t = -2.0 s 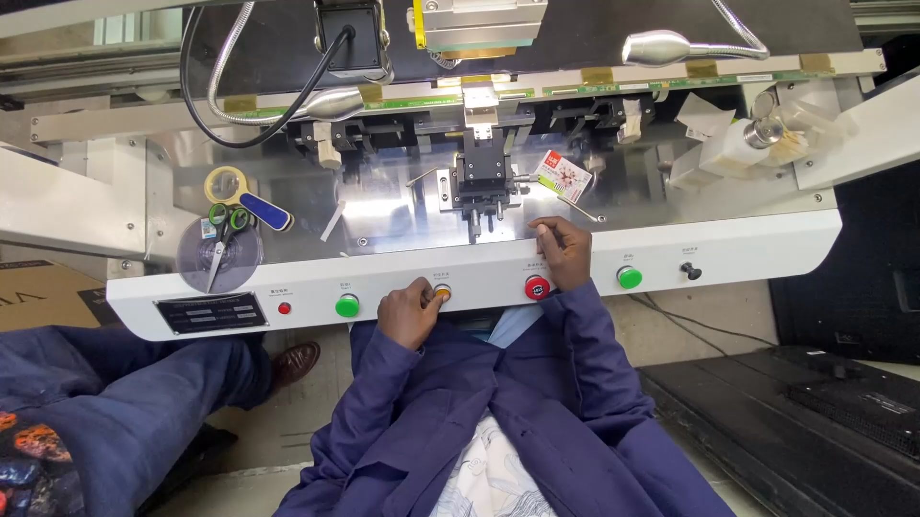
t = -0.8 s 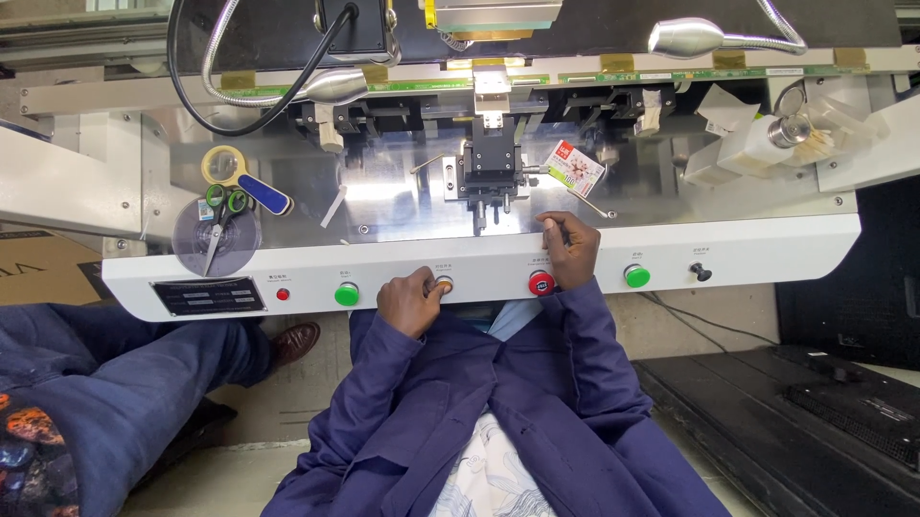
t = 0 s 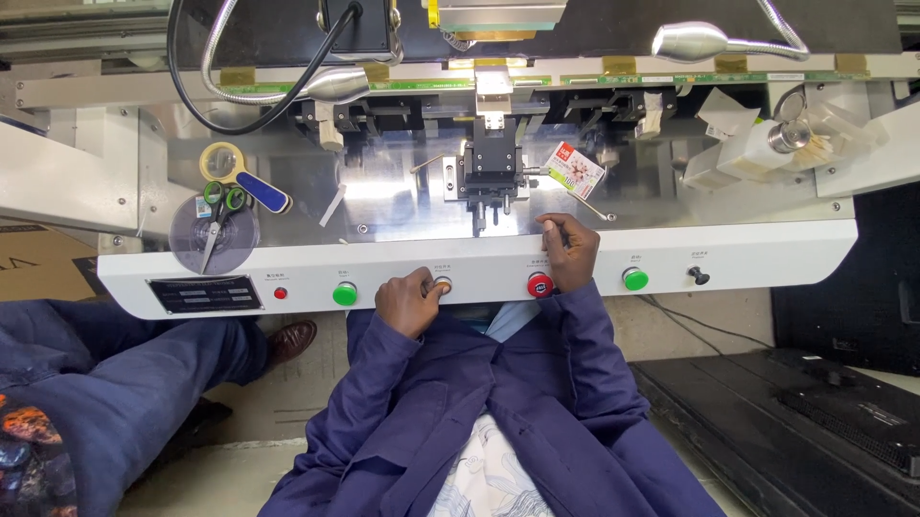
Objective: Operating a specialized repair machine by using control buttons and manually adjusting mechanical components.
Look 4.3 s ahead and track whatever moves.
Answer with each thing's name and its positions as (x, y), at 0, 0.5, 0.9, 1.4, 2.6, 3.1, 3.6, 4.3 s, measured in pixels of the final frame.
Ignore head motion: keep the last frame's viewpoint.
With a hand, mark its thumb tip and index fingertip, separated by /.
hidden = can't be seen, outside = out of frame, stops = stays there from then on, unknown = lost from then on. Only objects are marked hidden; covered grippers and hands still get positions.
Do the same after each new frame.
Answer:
right hand: (549, 220)/(536, 221) (552, 214)/(537, 214) (474, 8)/outside (529, 83)/(496, 79) (617, 10)/(604, 28) unknown

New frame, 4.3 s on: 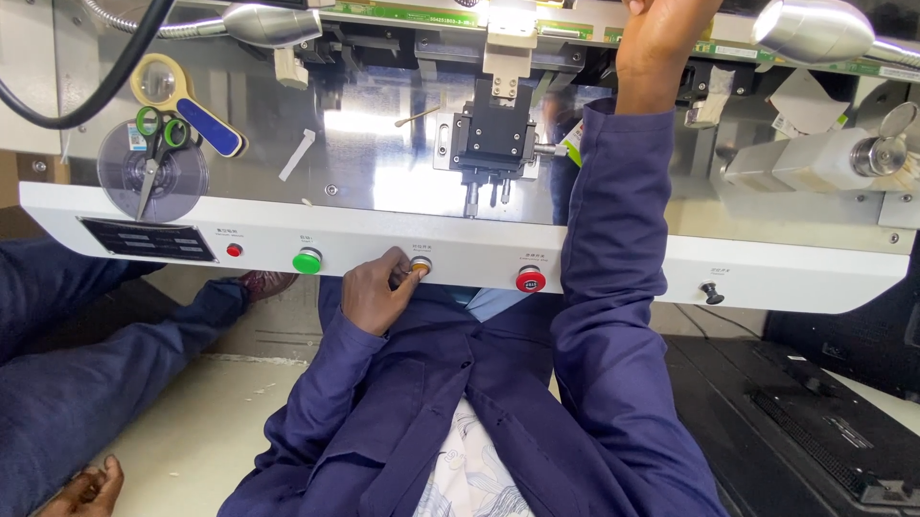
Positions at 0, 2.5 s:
left hand: (422, 271)/(406, 274) (251, 313)/(215, 250)
right hand: (670, 44)/(638, 83) outside

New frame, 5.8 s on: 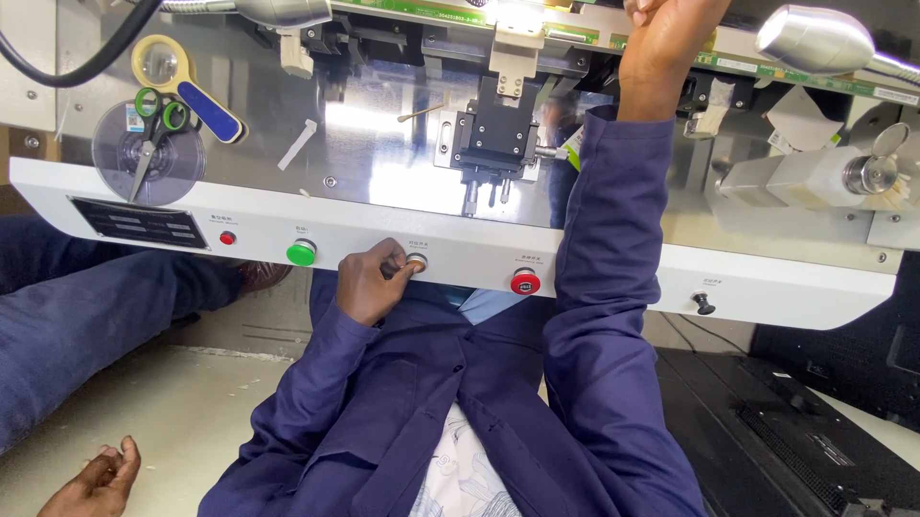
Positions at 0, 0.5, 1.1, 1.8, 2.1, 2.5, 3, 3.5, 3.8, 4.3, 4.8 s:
hinged metal clamp plate: (516, 43) (516, 43) (516, 43) (516, 43) (516, 43) (516, 43) (516, 43) (516, 43) (516, 43) (516, 43) (520, 21)
left hand: (421, 264)/(401, 268) (421, 264)/(401, 268) (415, 262)/(397, 259) (418, 263)/(400, 265) (416, 262)/(400, 265) (416, 262)/(398, 263) (413, 265)/(394, 264) (416, 263)/(397, 266) (414, 267)/(397, 267) (450, 95)/(450, 103) (502, 44)/(465, 80)

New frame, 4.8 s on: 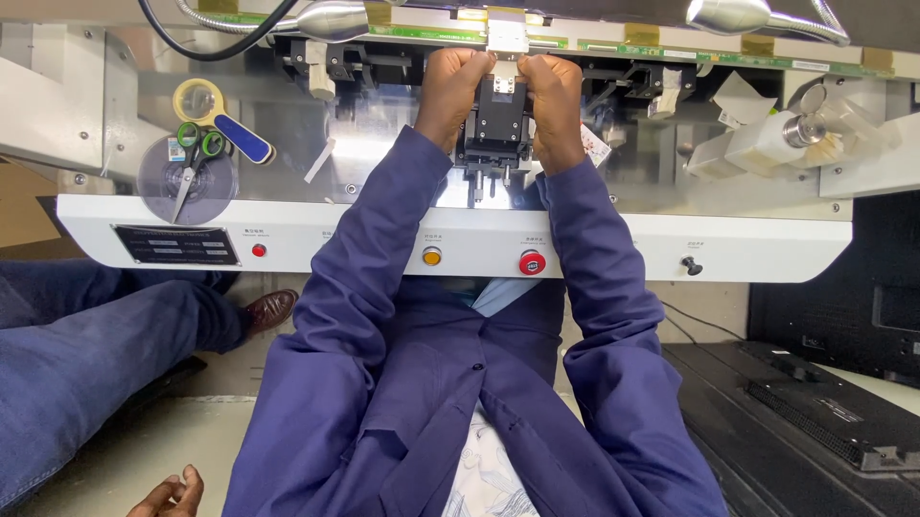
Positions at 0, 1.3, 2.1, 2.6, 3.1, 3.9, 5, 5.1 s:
hinged metal clamp plate: (506, 36) (497, 187) (493, 193) (492, 193) (493, 194) (489, 203) (499, 191) (503, 175)
thin white backing strip: hidden hidden (495, 219) (495, 218) (495, 219) (488, 237) (504, 226) (511, 199)
left hand: (494, 54)/(468, 84) (476, 180)/(487, 164) (462, 171)/(481, 169) (472, 159)/(445, 193) (482, 170)/(470, 185) (480, 177)/(475, 187) (485, 196)/(490, 183) (485, 185)/(492, 169)
right hand: (521, 58)/(542, 90) (515, 182)/(506, 171) (517, 175)/(507, 200) (514, 174)/(511, 179) (504, 175)/(511, 193) (502, 182)/(506, 196) (551, 220)/(550, 224) (557, 219)/(559, 224)

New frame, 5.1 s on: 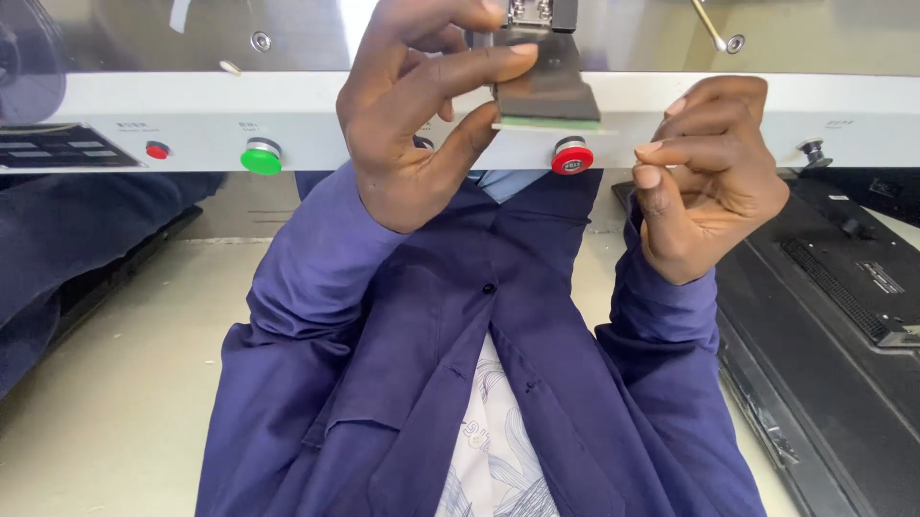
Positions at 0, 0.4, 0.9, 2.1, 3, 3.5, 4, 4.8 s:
hinged metal clamp plate: (543, 79) (581, 6) (526, 95) (511, 93) (512, 91) stops
thin white backing strip: (553, 129) (541, 146) (527, 163) (503, 155) (502, 157) (496, 157) (492, 152) (487, 127)
left hand: (500, 90)/(517, 50) (534, 29)/outside (486, 101)/(513, 77) (482, 87)/(496, 69) stops
right hand: (642, 160)/(639, 154) (638, 164)/(636, 165) (626, 170)/(625, 163) (556, 139)/(543, 150) (542, 134)/(535, 149) (533, 121)/(522, 139) (519, 120)/(506, 123) (524, 73)/(509, 109)

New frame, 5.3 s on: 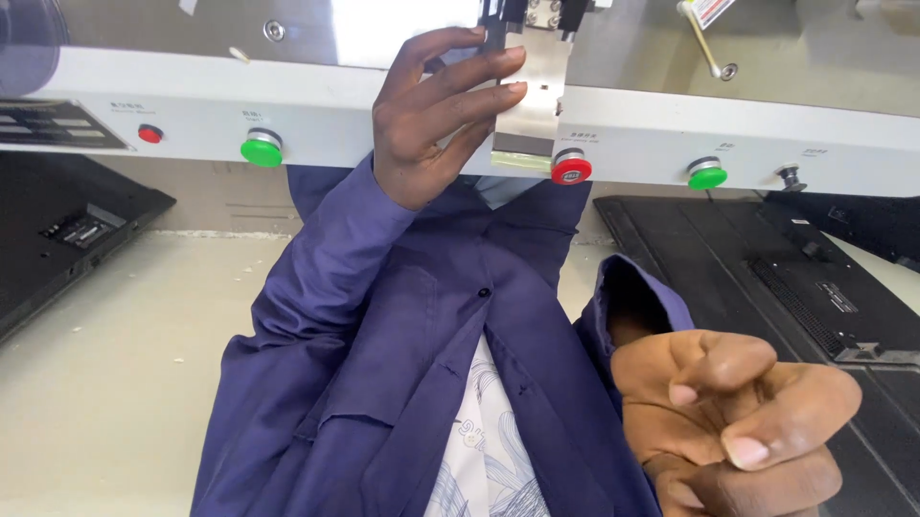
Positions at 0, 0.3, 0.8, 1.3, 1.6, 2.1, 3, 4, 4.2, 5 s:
wooden cotton swab: (703, 43) (703, 43) (703, 43) (708, 46) (907, 58) outside outside outside outside outside
thin white backing strip: (532, 294) (546, 388) outside hidden hidden hidden hidden hidden hidden hidden
left hand: (494, 98)/(518, 86) (496, 99)/(520, 85) (467, 138)/(480, 98) (421, 239)/(425, 243) (391, 203)/(395, 205) (393, 199)/(396, 202) (393, 199)/(396, 203) (385, 192)/(388, 198) stops
right hand: (712, 508)/(706, 497) outside (690, 133)/(691, 111) (715, 67)/(725, 72) (904, 85)/(904, 77) outside outside outside outside outside

